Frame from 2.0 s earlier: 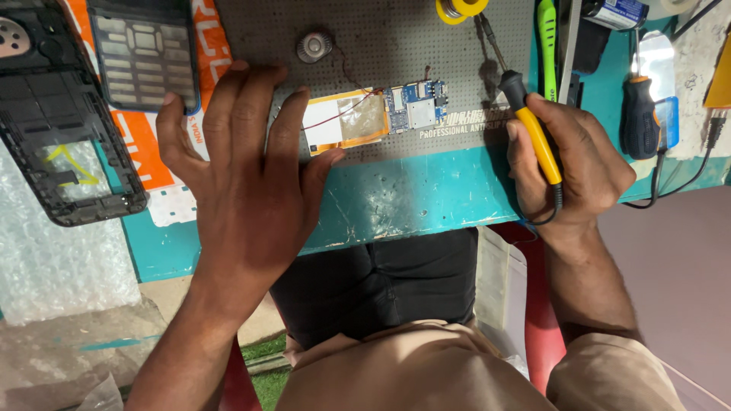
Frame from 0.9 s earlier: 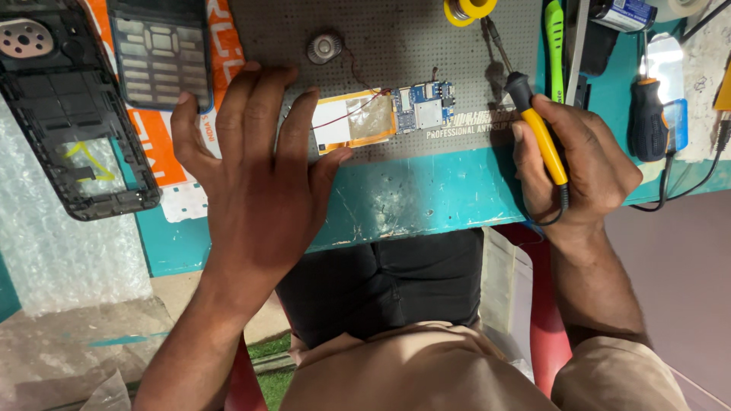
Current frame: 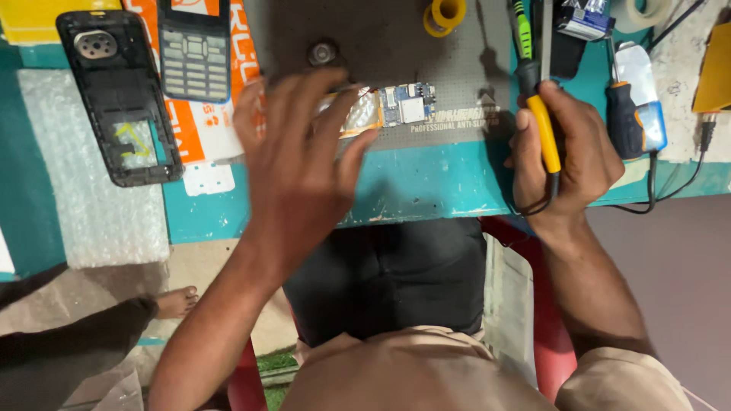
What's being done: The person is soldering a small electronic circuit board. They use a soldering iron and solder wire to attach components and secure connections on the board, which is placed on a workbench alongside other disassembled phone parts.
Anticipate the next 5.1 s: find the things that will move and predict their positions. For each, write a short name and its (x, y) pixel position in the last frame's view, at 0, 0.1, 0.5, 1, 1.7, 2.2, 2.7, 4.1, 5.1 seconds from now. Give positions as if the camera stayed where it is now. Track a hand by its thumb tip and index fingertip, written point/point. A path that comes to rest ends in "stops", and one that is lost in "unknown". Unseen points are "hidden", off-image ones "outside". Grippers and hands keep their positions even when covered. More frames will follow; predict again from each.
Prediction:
yellow-handled soldering iron: (535, 100) (559, 95) (622, 109) (570, 115) (554, 120) (551, 116) (554, 116) (568, 102) (550, 103)
yellow solder wire spool: (443, 15) (443, 15) (474, 5) (482, 109) (479, 138) (484, 148) (491, 151) outside hidden
left hand: (373, 135)/(352, 91) (404, 107)/(390, 56) (474, 28)/outside (474, 125)/(512, 83) (477, 156)/(514, 128) (481, 166)/(516, 135) (492, 172)/(523, 140) outside outside
right hand: (528, 106)/(550, 82) (551, 110)/(575, 83) (578, 136)/(581, 105) (506, 137)/(535, 119) (499, 140)/(521, 129) (501, 138)/(522, 132) (507, 140)/(526, 132) (529, 121)/(537, 115) (574, 138)/(555, 83)

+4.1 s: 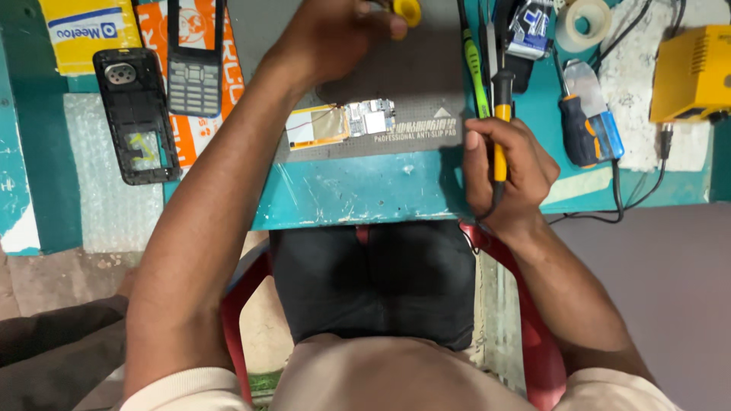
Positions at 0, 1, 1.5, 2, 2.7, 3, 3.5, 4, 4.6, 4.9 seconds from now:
yellow-handled soldering iron: (503, 110) (483, 110) (479, 111) (473, 110) (452, 117) stops
yellow solder wire spool: (403, 11) hidden hidden (392, 27) stops
left hand: (402, 24)/(412, 6) (439, 20)/(427, 20) (433, 16)/(428, 33) unknown
right hand: (474, 128)/(477, 121) (501, 136)/(490, 94) (496, 132)/(486, 96) (473, 126)/(485, 94) (456, 128)/(462, 105) stops

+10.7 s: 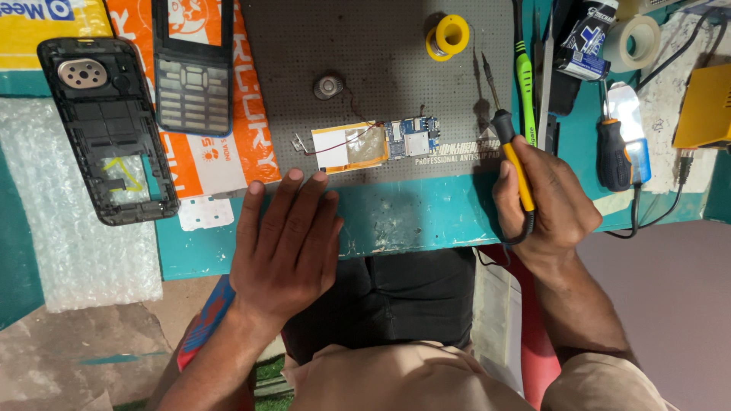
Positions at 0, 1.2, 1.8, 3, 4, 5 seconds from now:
yellow-handled soldering iron: (508, 146) (497, 198) (480, 208) (501, 206) (512, 217) (473, 209)
left hand: (333, 216)/(330, 196) (343, 212)/(333, 183) (329, 175)/(317, 137) (344, 195)/(320, 148) (347, 184)/(327, 151) (327, 184)/(330, 159)
right hand: (508, 159)/(522, 137) (488, 210)/(510, 185) (481, 221)/(497, 205) (500, 224)/(515, 209) (505, 235)/(533, 218) (466, 220)/(500, 210)

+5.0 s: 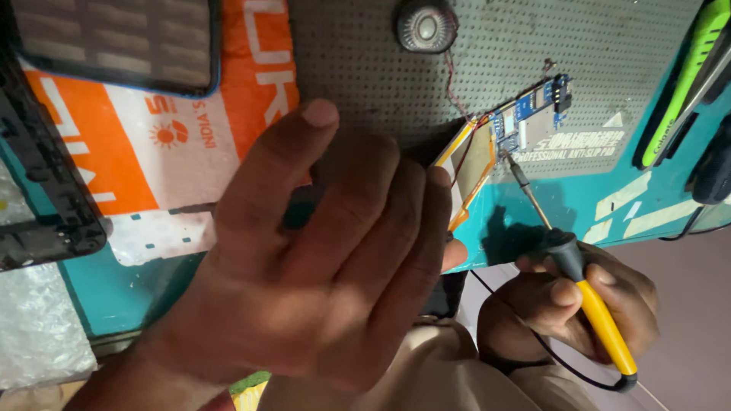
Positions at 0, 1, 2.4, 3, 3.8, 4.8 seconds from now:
yellow-handled soldering iron: (571, 266) (560, 254) (560, 258) (560, 260) (559, 263) (614, 281)
blue phone circuit board with display: (496, 140) (480, 134) (480, 134) (482, 135) (477, 136) (499, 142)
left hand: (380, 232)/(389, 173) (374, 232)/(380, 179) (379, 233)/(387, 182) (380, 230)/(386, 182) (379, 226)/(386, 178) (436, 218)/(431, 183)
right hand: (567, 292)/(610, 277) (555, 279)/(598, 263) (557, 283)/(596, 267) (558, 287)/(598, 270) (558, 292)/(594, 273) (630, 318)/(641, 281)

